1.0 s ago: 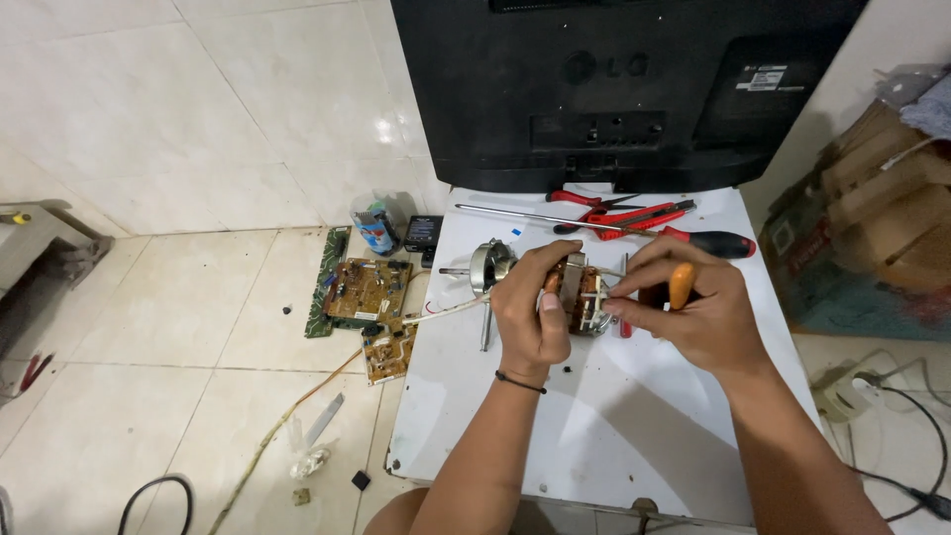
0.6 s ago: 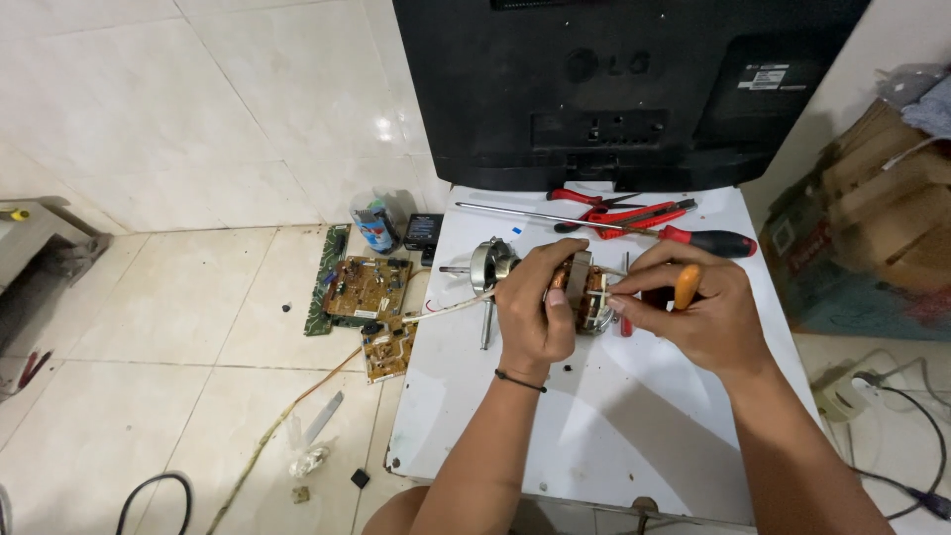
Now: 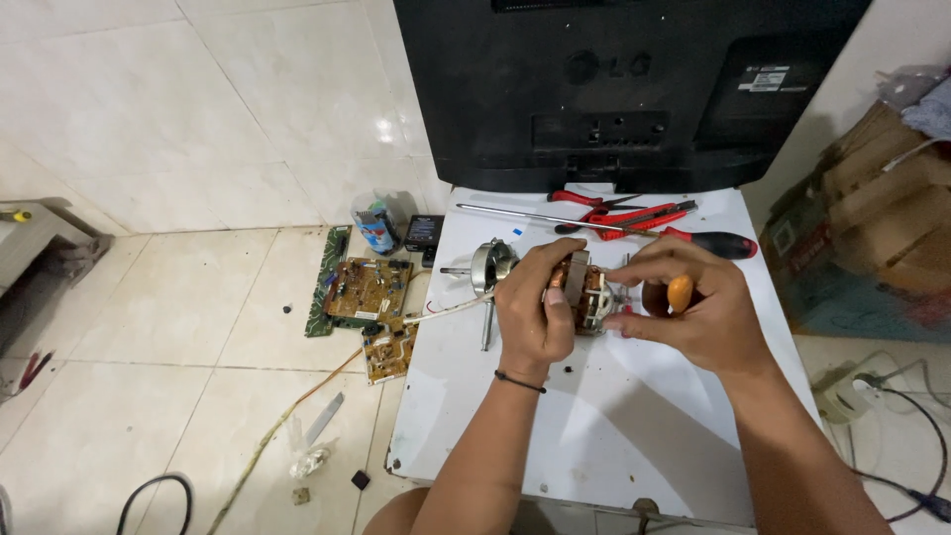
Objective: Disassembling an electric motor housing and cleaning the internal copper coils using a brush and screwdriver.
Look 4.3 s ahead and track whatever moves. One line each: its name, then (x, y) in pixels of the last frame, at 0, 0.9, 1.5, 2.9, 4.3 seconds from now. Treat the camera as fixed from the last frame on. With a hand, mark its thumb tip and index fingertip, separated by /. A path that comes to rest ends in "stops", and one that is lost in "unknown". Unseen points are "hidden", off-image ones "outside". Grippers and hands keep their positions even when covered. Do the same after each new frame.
motor stator with copper coils: (581, 291) (588, 296) (585, 295) (556, 276) (623, 344)
orange-handled brush: (678, 296) (677, 290) (682, 277) (679, 249) (713, 262)
white power cord: (453, 308) (454, 307) (454, 306) (446, 314) (496, 293)
left hand: (551, 285)/(588, 239) (553, 281)/(600, 247) (548, 275)/(596, 248) (515, 252)/(561, 228) (657, 315)/(628, 272)
right hand: (609, 319)/(617, 280) (625, 291)/(622, 280) (639, 266)/(628, 264) (671, 268)/(688, 266) (660, 263)/(666, 246)

